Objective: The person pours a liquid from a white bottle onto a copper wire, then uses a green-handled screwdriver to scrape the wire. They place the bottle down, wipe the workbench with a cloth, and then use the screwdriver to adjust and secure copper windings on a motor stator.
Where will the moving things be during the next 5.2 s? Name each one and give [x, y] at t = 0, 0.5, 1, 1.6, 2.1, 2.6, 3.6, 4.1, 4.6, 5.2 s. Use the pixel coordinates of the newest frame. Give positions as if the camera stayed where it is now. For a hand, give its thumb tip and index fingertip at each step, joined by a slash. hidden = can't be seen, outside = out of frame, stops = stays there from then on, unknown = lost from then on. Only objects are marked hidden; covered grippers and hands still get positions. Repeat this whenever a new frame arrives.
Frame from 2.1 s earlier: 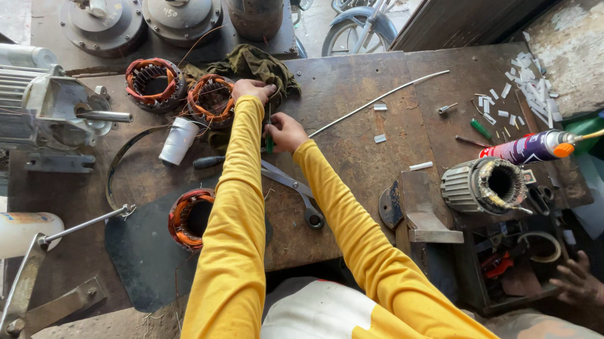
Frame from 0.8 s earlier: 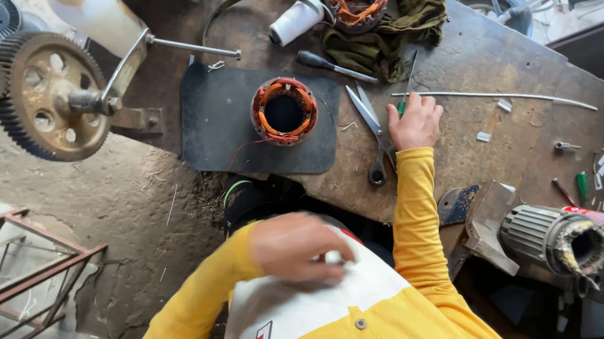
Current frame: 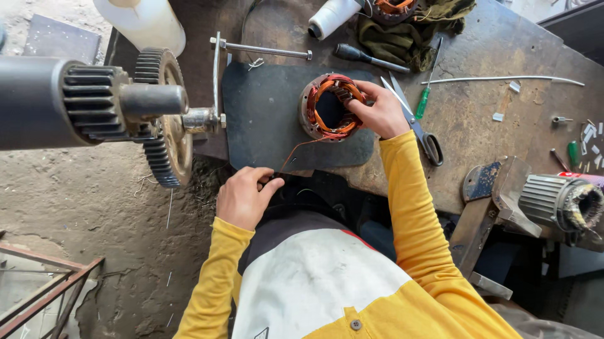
large copper-wound stator with orange leads: [333, 107] [328, 108] [329, 77] [396, 54] outside [237, 1] [238, 10] stops
small copper-wound stator with thin leads: outside outside outside outside outside outside outside hidden hidden [462, 140]
left hand: [280, 179]/[269, 170] [264, 159]/[270, 155] [231, 130]/[224, 117] [277, 69]/[261, 46] [225, 125]/[213, 109] [232, 131]/[218, 112] [259, 113]/[238, 87] [251, 118]/[227, 90] [275, 115]/[274, 101] outside
right hand: [349, 101]/[347, 82] [345, 110]/[346, 95] [346, 83]/[350, 76] [419, 56]/[415, 40] outside outside outside unknown

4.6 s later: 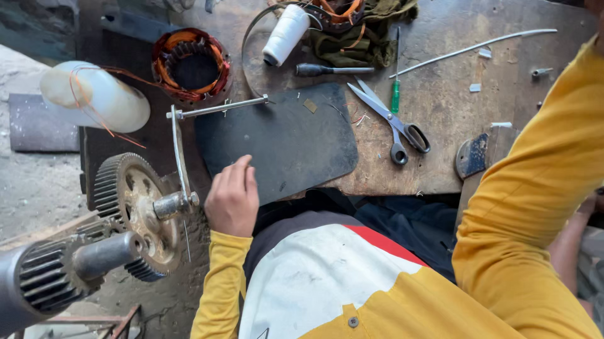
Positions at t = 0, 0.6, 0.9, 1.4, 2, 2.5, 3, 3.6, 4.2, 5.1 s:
small copper-wound stator with thin leads: hidden [477, 117] [463, 115] [457, 115] [438, 123] [438, 135] [432, 141] [439, 136] [409, 146] [351, 144]
olive green cloth: [363, 33] [363, 33] [363, 33] [363, 33] [363, 33] outside [365, 53] [325, 196] [270, 212] [261, 202]
left hand: [251, 168]/[246, 155] outside outside outside outside outside unknown
right hand: [484, 8]/outside [479, 141]/[475, 126] [473, 136]/[466, 121] [472, 132]/[462, 117] [454, 140]/[445, 129] [454, 149]/[445, 139] [452, 157]/[442, 147] [457, 163]/[449, 147] [422, 178]/[416, 161] [350, 186]/[355, 167]

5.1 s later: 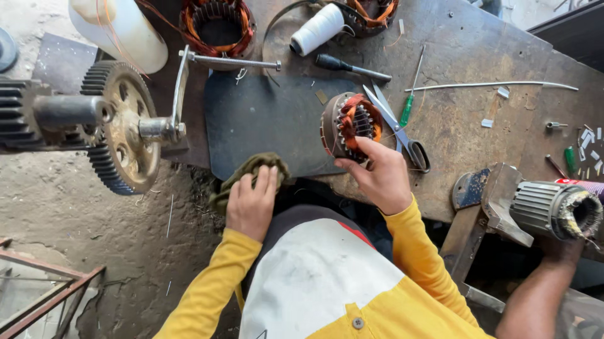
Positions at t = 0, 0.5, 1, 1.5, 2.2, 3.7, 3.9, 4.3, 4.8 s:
small copper-wound stator with thin leads: [350, 128] [293, 113] [290, 117] stops
olive green cloth: [253, 175] [220, 244] [270, 237] outside [442, 30] [433, 45] [424, 50] [420, 62] [420, 62]
long green-handled screwdriver: [410, 102] [410, 102] [410, 102] [410, 102] [410, 102] hidden [412, 118] [397, 128] [378, 140]
left hand: [262, 183]/[271, 163] [224, 268]/[222, 241] [280, 281]/[289, 247] [569, 185]/[593, 114] [331, 233]/[337, 213] [415, 74]/[419, 74] [409, 72]/[412, 72] [436, 126]/[452, 95] [344, 228]/[340, 200]
right hand: [336, 159]/[345, 141] [281, 148]/[285, 132] [342, 180]/[351, 145] [528, 216]/[570, 166] [455, 6]/outside [426, 99]/[428, 101] [420, 125]/[421, 128] [386, 144]/[403, 126] [413, 135]/[410, 132]

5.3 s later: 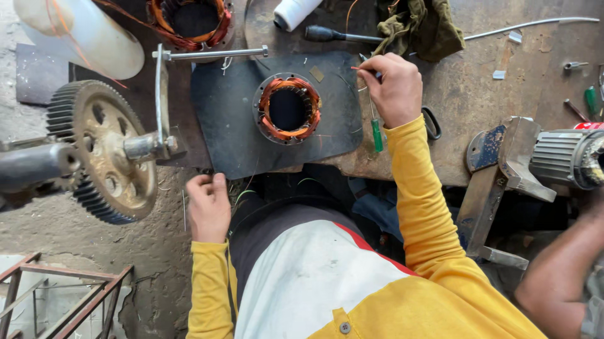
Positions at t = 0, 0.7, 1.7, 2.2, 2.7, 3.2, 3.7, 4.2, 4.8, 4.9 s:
small copper-wound stator with thin leads: [288, 108] [288, 108] [288, 108] [288, 108] [288, 108] [288, 108] [305, 118] [302, 113] [307, 113] [307, 115]
curved glossy insulation strip: [247, 19] [247, 19] [250, 36] [357, 226] [368, 198] [372, 174] [332, 99] [314, 90] [339, 91] [346, 125]
left hand: [220, 175]/[211, 179] [337, 297]/[358, 301] [494, 230]/[515, 220] [361, 196]/[363, 195] [295, 204]/[297, 195] [319, 210]/[318, 200] [293, 105]/[280, 95] [289, 93]/[277, 70] [292, 92]/[294, 75] [293, 99]/[298, 77]
right hand: [359, 73]/[364, 66] [344, 156]/[334, 143] outside [384, 185]/[377, 159] [452, 186]/[448, 171] [417, 118]/[431, 93] [333, 84]/[325, 71] [319, 71]/[317, 64] [346, 82]/[338, 72] [351, 111]/[342, 104]

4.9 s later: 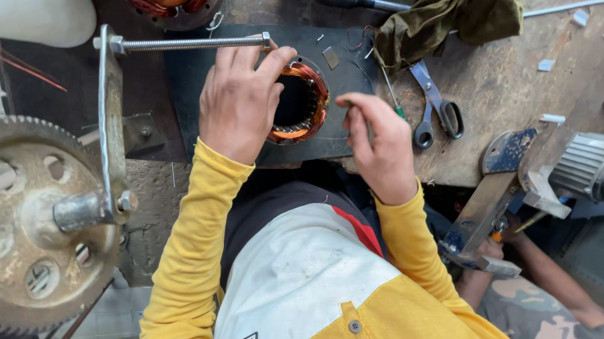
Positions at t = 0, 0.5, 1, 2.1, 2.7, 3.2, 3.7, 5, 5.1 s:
small copper-wound stator with thin leads: [295, 101] [291, 105] [277, 104] [292, 118] [273, 116] [273, 114] [278, 107] stops
curved glossy insulation strip: [343, 104] [372, 152] [394, 189] [341, 117] [320, 171] [383, 111] [306, 185] [307, 165] [311, 161]
left hand: [277, 85]/[284, 57] [273, 89]/[261, 78] [235, 142]/[227, 119] [283, 90]/[282, 63] [260, 110]/[247, 66] [243, 272]/[267, 227] [262, 98]/[248, 92] [260, 102]/[252, 93] [263, 103]/[253, 94]
right hand: [350, 110]/[340, 99] [325, 135]/[328, 114] [472, 119]/[459, 112] [343, 131]/[340, 103] [324, 96]/[319, 86] [379, 109]/[379, 95] [306, 85]/[303, 74] [292, 90]/[281, 81] [292, 92]/[280, 82]

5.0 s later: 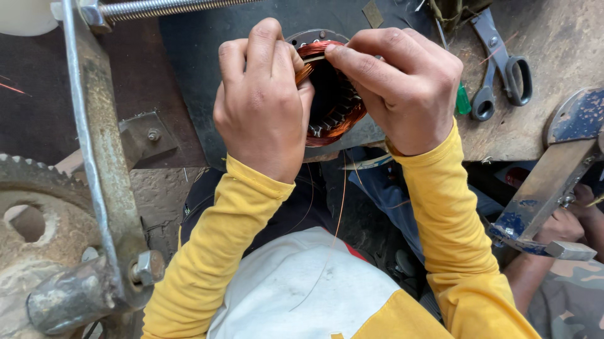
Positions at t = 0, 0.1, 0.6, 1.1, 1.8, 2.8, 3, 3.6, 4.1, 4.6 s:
small copper-wound stator with thin leads: [326, 89] [326, 89] [324, 93] [314, 103] [343, 51] [336, 55] [333, 49] [328, 50] [326, 51] [330, 61]
curved glossy insulation strip: [370, 163] [375, 158] [372, 168] [374, 204] [424, 135] [394, 118] [391, 113] [384, 113] [375, 119] [385, 102]
left hand: [296, 80]/[288, 68] [299, 81]/[290, 69] [307, 74]/[303, 60] [297, 118]/[258, 80] [307, 22]/[305, 2] [307, 38]/[291, 12] [309, 38]/[314, 8] [311, 40]/[315, 1] [308, 47]/[314, 3] [315, 43]/[300, 14]
right hand: [348, 62]/[337, 49] [348, 63]/[336, 50] [349, 65]/[324, 50] [353, 77]/[343, 60] outside [365, 15]/[354, 1] [363, 12]/[356, 2] [358, 5]/outside [349, 10]/outside [360, 27]/[347, 7]

